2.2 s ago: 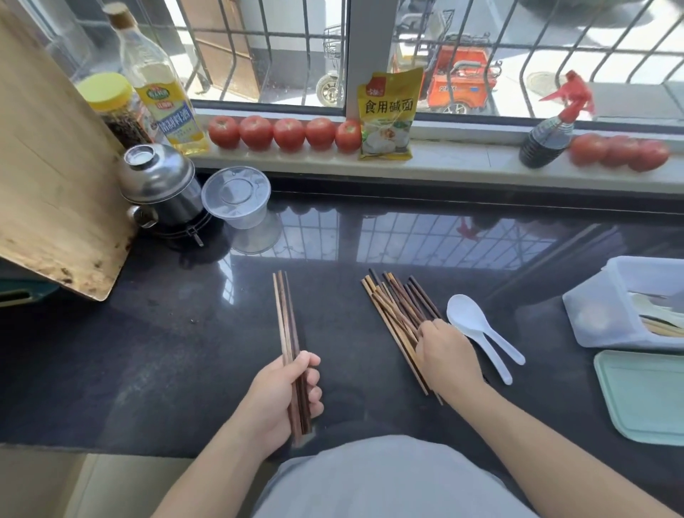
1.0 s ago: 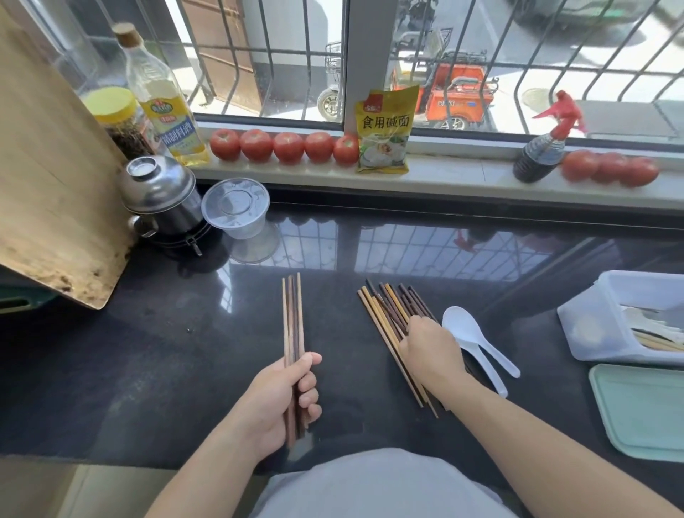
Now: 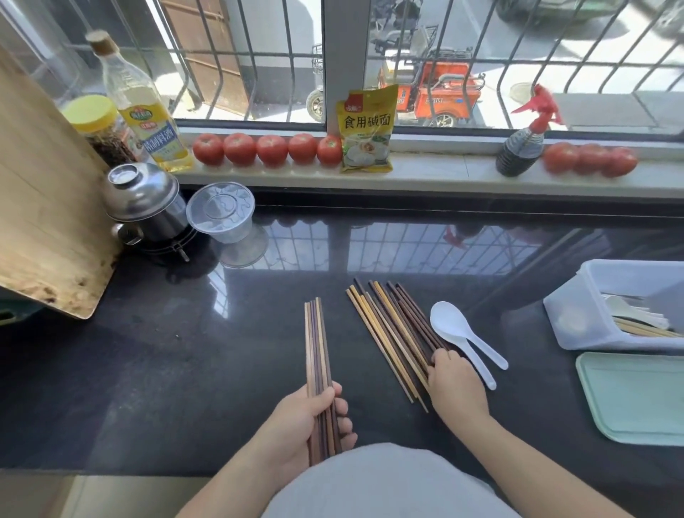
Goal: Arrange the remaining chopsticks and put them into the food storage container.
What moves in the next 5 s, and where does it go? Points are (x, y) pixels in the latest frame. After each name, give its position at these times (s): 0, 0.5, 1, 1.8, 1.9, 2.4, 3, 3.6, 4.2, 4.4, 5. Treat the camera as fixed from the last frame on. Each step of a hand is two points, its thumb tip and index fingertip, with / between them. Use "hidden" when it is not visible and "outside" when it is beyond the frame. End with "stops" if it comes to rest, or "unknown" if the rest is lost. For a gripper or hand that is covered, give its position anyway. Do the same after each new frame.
bundle of wooden chopsticks: (320, 379) (297, 360) (342, 362) (298, 355) (293, 352) (344, 349) (295, 367) (295, 344) (283, 366) (295, 364) (291, 365)
golden wooden chopstick: (404, 326) (404, 326) (405, 326) (407, 327) (410, 314) (370, 344) (306, 352) (303, 336) hidden hidden hidden
golden wooden chopstick: hidden hidden hidden hidden hidden hidden (396, 351) (376, 333) (291, 362) (303, 362) (300, 362)
left hand: (334, 389)/(343, 390) (317, 364)/(320, 368) (352, 380)/(349, 389) (319, 365)/(315, 370) (313, 361)/(310, 367) (353, 371)/(356, 375) (314, 370)/(312, 380) (311, 355)/(316, 361) (304, 374)/(308, 370) (318, 373)/(320, 372) (317, 373)/(312, 374)
right hand: (432, 367)/(434, 368) (447, 353)/(442, 356) (379, 317)/(365, 306) (435, 363)/(436, 371) (442, 337)/(440, 343) (402, 263)/(392, 280) (425, 395)/(423, 394) (445, 256)/(435, 273) (400, 376)/(410, 377) (403, 376)/(412, 376) (411, 375)/(413, 381)

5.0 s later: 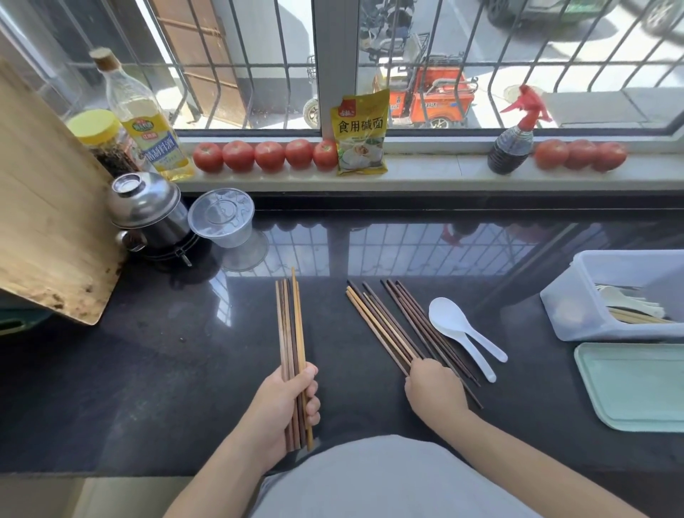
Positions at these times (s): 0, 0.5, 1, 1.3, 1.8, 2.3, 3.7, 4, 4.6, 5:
bundle of wooden chopsticks: (293, 361) (315, 314) (291, 377) (307, 375) (329, 338) (287, 370) (302, 352) (324, 348) (294, 359) (391, 337)
brown wooden chopstick: (385, 342) (355, 368) hidden hidden hidden hidden hidden hidden hidden hidden
light wooden chopstick: hidden (390, 336) (385, 336) (385, 331) (404, 359) hidden hidden hidden hidden hidden
dark wooden chopstick: hidden hidden hidden (377, 329) (378, 349) (378, 349) hidden hidden hidden hidden
light wooden chopstick: hidden hidden hidden hidden (416, 351) (396, 332) (384, 326) (333, 342) hidden hidden
dark wooden chopstick: hidden hidden hidden hidden hidden hidden (410, 341) (410, 341) (412, 344) (418, 420)
left hand: (318, 368)/(313, 370) (325, 349)/(330, 352) (317, 391)/(315, 385) (327, 384)/(323, 390) (341, 360)/(346, 369) (316, 385)/(309, 385) (328, 364)/(327, 362) (344, 353)/(353, 350) (320, 370)/(314, 371) (389, 383)/(392, 377)
right hand: (411, 369)/(414, 376) (395, 276)/(391, 299) (403, 365)/(410, 361) (410, 360)/(408, 359) (403, 276)/(398, 303) (387, 358)/(393, 350) (389, 355)/(389, 359) (345, 368)/(339, 368) (453, 402)/(444, 382) (461, 362)/(464, 364)

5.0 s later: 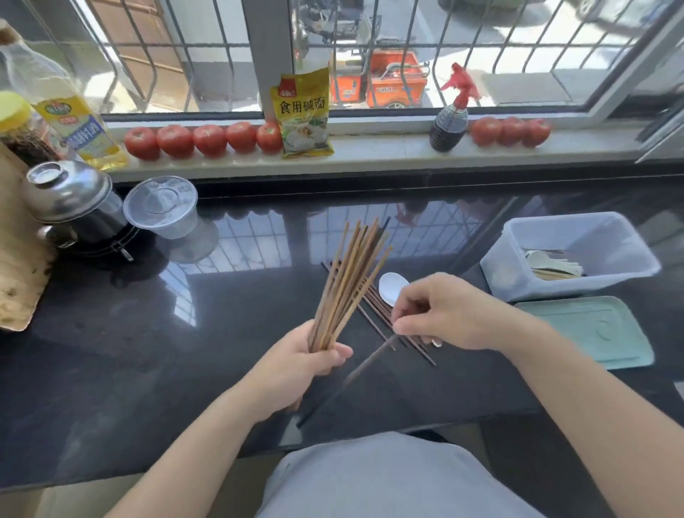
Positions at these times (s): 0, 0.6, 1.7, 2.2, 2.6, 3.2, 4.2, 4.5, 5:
bundle of wooden chopsticks: (336, 310) (607, 318) (561, 250) (573, 264) (551, 277) (552, 284) (557, 287) (595, 270) (560, 295)
left hand: (335, 353)/(338, 347) (621, 367)/(604, 360) (564, 222)/(546, 234) (580, 240)/(565, 231) (558, 261)/(547, 247) (552, 255)/(537, 256) (552, 265)/(551, 259) (592, 244)/(588, 239) (553, 270)/(558, 270)
right hand: (397, 325)/(400, 326) (592, 256)/(585, 263) (597, 263)/(590, 271) (594, 267)/(602, 278) (597, 252)/(598, 258) (585, 247)/(589, 256) (579, 256)/(590, 260) (612, 275)/(622, 282) (593, 258)/(590, 263)

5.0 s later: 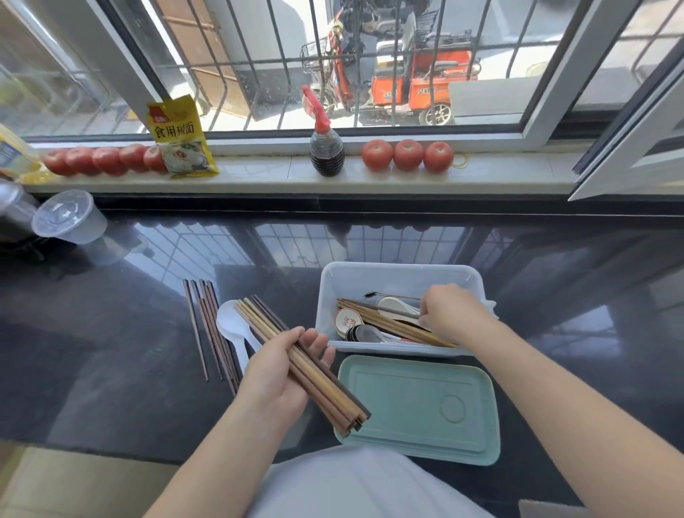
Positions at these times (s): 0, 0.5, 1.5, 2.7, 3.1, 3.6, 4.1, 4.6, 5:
bundle of wooden chopsticks: (300, 361) (324, 347) (320, 352) (327, 342) (320, 348) (316, 359) (330, 356) (307, 362) (322, 354)
left hand: (307, 331)/(313, 332) (334, 314)/(332, 307) (332, 318)/(332, 312) (339, 322)/(340, 309) (326, 330)/(331, 314) (314, 334)/(325, 328) (331, 327)/(341, 320) (308, 336)/(318, 331) (326, 331)/(331, 318)
right hand: (433, 317)/(432, 323) (347, 345)/(365, 364) (348, 356)/(352, 364) (347, 359)/(357, 367) (364, 342)/(362, 352) (419, 320)/(424, 323) (350, 368)/(352, 383) (434, 322)/(426, 334) (390, 305)/(394, 326)

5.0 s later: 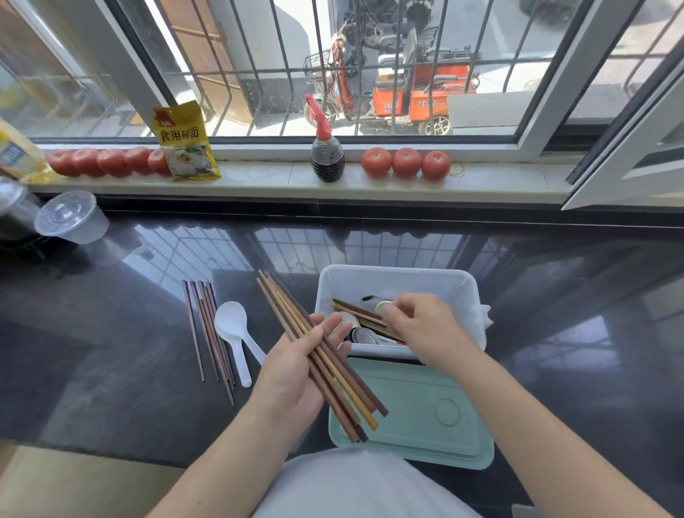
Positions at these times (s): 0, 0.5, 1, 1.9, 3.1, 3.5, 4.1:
bundle of wooden chopsticks: (318, 354) (307, 359) (314, 361) (306, 364) (302, 370) (312, 370) (324, 355)
left hand: (323, 331)/(328, 318) (310, 330)/(314, 323) (314, 336)/(323, 326) (317, 348)/(314, 330) (302, 339)/(315, 332) (317, 333)/(329, 329) (327, 321)/(341, 308)
right hand: (386, 307)/(390, 327) (433, 308)/(418, 307) (412, 322)/(406, 324) (425, 315)/(426, 321) (439, 303)/(432, 312) (412, 315)/(412, 319) (394, 328)/(388, 338)

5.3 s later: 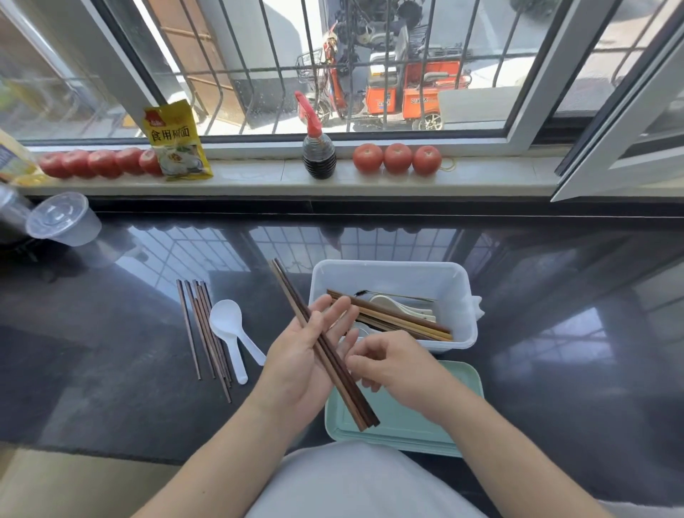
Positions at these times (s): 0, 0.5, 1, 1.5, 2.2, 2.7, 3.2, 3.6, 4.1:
bundle of wooden chopsticks: (325, 344) (288, 343) (308, 357) (325, 349) (301, 355) (313, 315) (377, 317) stops
dark brown chopsticks: (206, 333) (206, 333) (206, 333) (206, 333) (206, 333) (206, 333) (206, 333) (206, 333) (191, 324)
left hand: (319, 312)/(333, 298) (279, 316)/(291, 304) (304, 321)/(320, 318) (316, 310)/(338, 302) (291, 319)/(316, 314) (326, 304)/(339, 292) (308, 337)/(308, 323) (238, 367)/(243, 356) (82, 404)/(93, 395)
right hand: (351, 360)/(351, 371) (390, 313)/(385, 319) (414, 311)/(413, 314) (360, 354)/(355, 360) (414, 315)/(408, 317) (351, 355)/(345, 359) (414, 320)/(405, 326) (363, 318)/(354, 317) (174, 365)/(182, 357)

